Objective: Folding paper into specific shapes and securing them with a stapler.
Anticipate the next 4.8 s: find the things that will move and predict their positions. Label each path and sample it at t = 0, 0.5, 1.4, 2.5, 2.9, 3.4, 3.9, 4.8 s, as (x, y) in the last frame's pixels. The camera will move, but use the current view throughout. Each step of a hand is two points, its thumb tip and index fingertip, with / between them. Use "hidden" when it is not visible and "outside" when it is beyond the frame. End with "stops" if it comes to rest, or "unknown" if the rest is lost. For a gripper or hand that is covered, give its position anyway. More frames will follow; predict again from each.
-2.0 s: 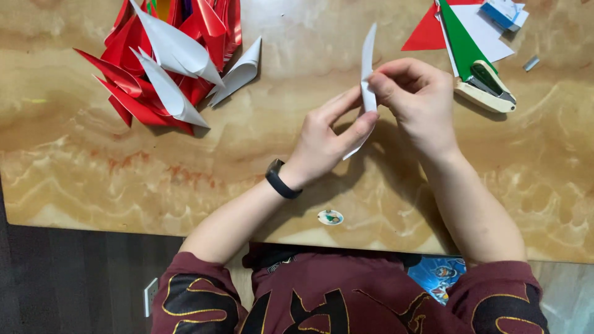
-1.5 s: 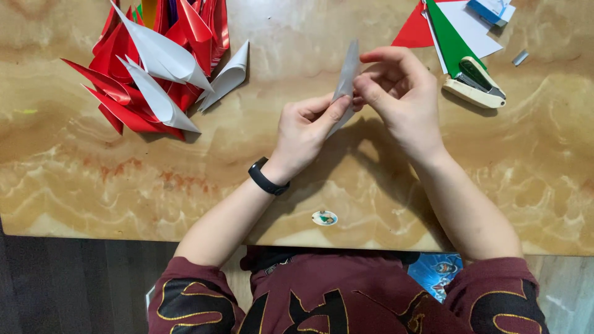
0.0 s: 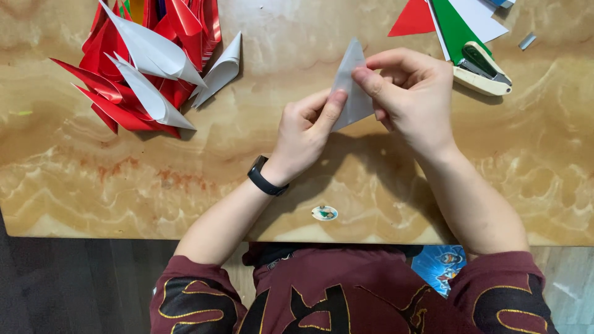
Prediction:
white folded paper: (353, 87) (361, 101) (359, 102) (379, 104) (380, 106) (383, 102) (374, 104) (364, 110)
left hand: (340, 99)/(353, 99) (358, 119)/(357, 120) (357, 119)/(358, 105) (352, 124)/(352, 119) (357, 114)/(362, 104) (349, 114)/(356, 106) (347, 149)/(328, 108) (357, 134)/(361, 116)
right hand: (361, 75)/(365, 73) (366, 81)/(370, 82) (365, 80)/(374, 84) (386, 129)/(391, 126) (392, 103)/(398, 102) (366, 141)/(367, 108) (369, 153)/(379, 107) (380, 133)/(381, 127)

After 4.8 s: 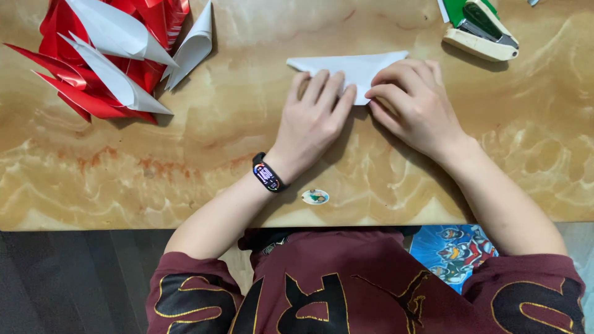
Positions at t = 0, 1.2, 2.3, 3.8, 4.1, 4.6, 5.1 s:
white folded paper: (353, 74) (348, 76) (345, 80) (363, 72) (380, 5) outside outside
left hand: (347, 102)/(350, 81) (351, 99)/(345, 99) (345, 95)/(336, 99) (346, 66)/(347, 62) (368, 7)/outside outside outside
right hand: (373, 100)/(373, 93) (377, 118)/(365, 96) (375, 121)/(362, 92) (380, 103)/(377, 77) (374, 43)/outside outside outside

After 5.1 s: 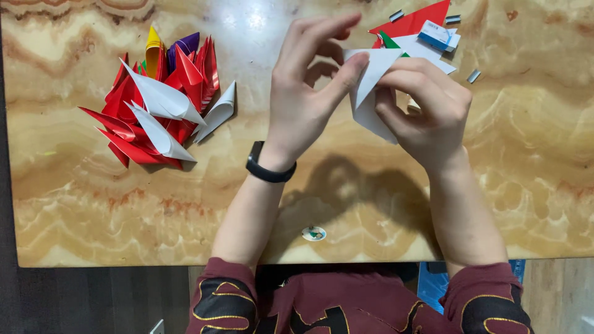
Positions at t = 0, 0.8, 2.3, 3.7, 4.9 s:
white folded paper: (373, 83) (425, 51) (479, 59) (458, 64) (396, 47)
cream and green stapler: (414, 106) (414, 106) (414, 106) (414, 106) (434, 108)
left hand: (364, 64)/(358, 20) (384, 87)/(379, 77) (390, 95)/(393, 74) (385, 86)/(385, 71) (353, 61)/(359, 54)
right hand: (378, 91)/(378, 79) (404, 88)/(402, 78) (429, 87)/(415, 96) (426, 79)/(424, 73) (428, 120)/(438, 100)

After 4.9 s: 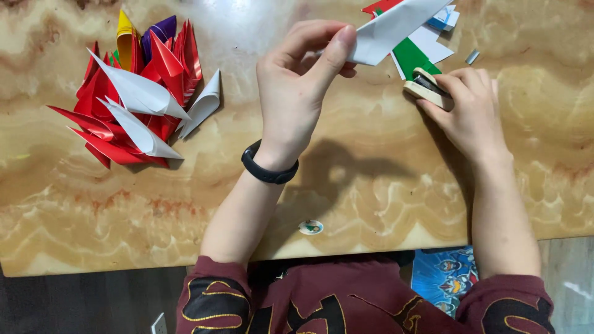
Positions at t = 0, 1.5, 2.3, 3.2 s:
white folded paper: (394, 26) (461, 100) (391, 27) (379, 69)
cream and green stapler: (431, 90) (421, 111) (428, 71) (427, 77)
left hand: (346, 44)/(352, 35) (406, 132)/(410, 80) (360, 62)/(364, 26) (374, 75)/(387, 60)
right hand: (423, 102)/(435, 81) (400, 127)/(422, 91) (428, 89)/(434, 54) (363, 123)/(373, 115)

